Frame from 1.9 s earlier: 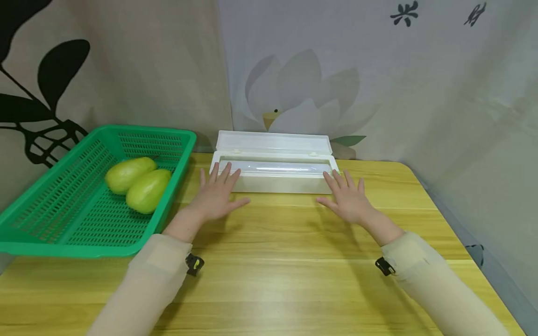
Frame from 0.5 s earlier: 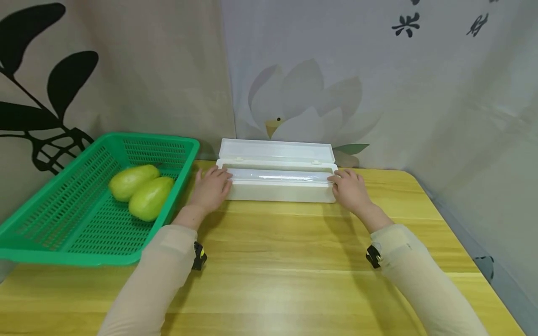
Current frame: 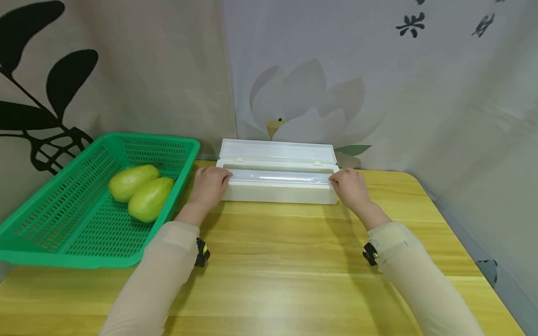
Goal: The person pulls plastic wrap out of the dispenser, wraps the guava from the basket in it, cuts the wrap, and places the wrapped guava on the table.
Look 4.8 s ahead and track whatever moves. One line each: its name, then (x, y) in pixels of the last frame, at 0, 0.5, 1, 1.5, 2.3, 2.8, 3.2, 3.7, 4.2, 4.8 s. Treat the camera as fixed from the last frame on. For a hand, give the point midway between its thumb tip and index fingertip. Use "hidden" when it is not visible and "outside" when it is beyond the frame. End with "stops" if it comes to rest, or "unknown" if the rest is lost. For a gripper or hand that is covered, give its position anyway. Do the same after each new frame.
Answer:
clear plastic wrap sheet: (280, 178) (280, 176) (279, 173) (279, 170) (279, 169) (281, 162) (283, 158) (283, 151) (286, 142) (288, 134)
left hand: (225, 176) (224, 170) (223, 166) (224, 163) (221, 153) (219, 141) (215, 131) (210, 117) (204, 96) (199, 77)
right hand: (325, 181) (328, 175) (325, 171) (322, 165) (328, 157) (337, 146) (343, 136) (353, 123) (367, 106) (385, 92)

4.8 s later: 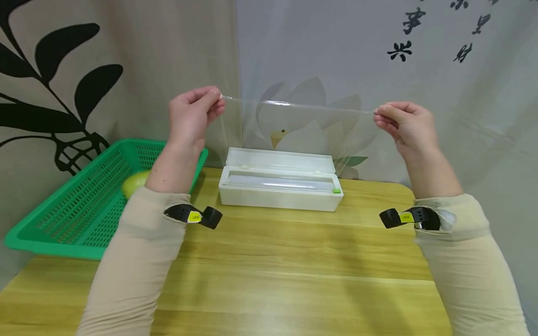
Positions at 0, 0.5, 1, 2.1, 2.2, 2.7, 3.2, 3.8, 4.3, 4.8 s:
clear plastic wrap sheet: (291, 140) (292, 140) (293, 144) (293, 142) (293, 144) (294, 173) (288, 231) (282, 250) stops
left hand: (216, 89) (210, 87) (218, 106) (213, 104) (212, 108) (207, 158) (209, 251) (223, 304) (216, 319) (222, 309)
right hand: (375, 107) (385, 106) (384, 113) (406, 120) (408, 126) (406, 171) (391, 257) (351, 323) (344, 328) (341, 322)

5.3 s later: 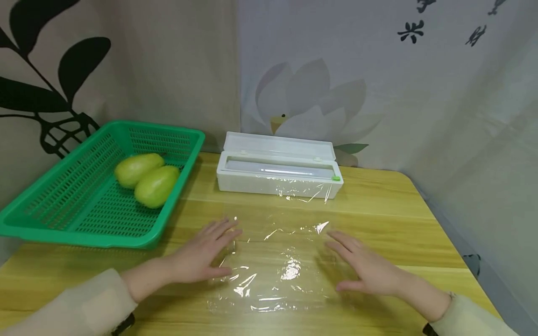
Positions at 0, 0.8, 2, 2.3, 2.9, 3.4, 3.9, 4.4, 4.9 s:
green guava with stem: (157, 186) (157, 186) (157, 186) (161, 186) (159, 181) (159, 167) (178, 155) (228, 160) (264, 179)
left hand: (233, 252) (227, 243) (152, 180) (153, 182) (152, 176) (149, 160) (169, 146) (219, 152) (256, 172)

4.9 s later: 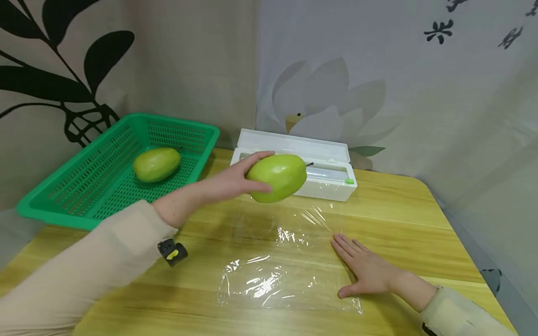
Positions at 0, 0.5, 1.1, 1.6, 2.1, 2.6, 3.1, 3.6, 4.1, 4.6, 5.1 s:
clear plastic wrap sheet: (290, 245) (290, 245) (290, 245) (290, 245) (290, 245) (290, 245) (290, 245) (290, 245) (293, 241) (294, 241) (295, 233)
green guava with stem: (277, 177) (294, 204) (296, 227) (293, 232) stops
left hand: (269, 170) (286, 196) (289, 221) (286, 225) (285, 226) (274, 221) (241, 267) (222, 301) (224, 290) (225, 284) (226, 266)

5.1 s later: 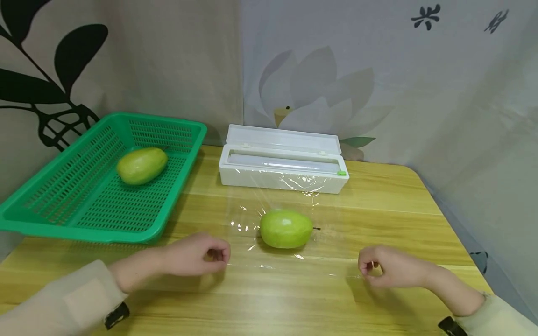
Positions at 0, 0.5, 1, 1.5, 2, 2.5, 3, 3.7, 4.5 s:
clear plastic wrap sheet: (288, 233) (288, 224) (289, 217) (289, 213) (288, 210) (286, 207) (285, 205) (285, 202) (284, 200)
green guava with stem: (287, 229) (287, 229) (287, 229) (286, 225) (286, 220) (286, 217) (285, 215) (284, 213) (284, 206)
left hand: (219, 268) (221, 249) (223, 225) (225, 208) (229, 196) (231, 195) (229, 185) (275, 211) (270, 201)
right hand: (361, 277) (363, 259) (362, 243) (356, 223) (347, 211) (342, 208) (303, 215) (293, 214) (292, 207)

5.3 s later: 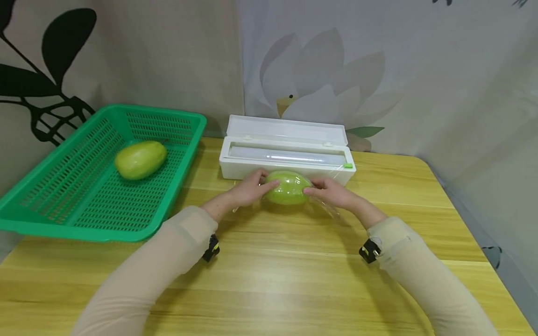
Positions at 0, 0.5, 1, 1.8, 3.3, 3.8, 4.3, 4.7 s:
right hand: (297, 191) (297, 193) (295, 189) (296, 189) (298, 191) (299, 192) (311, 180) (344, 163)

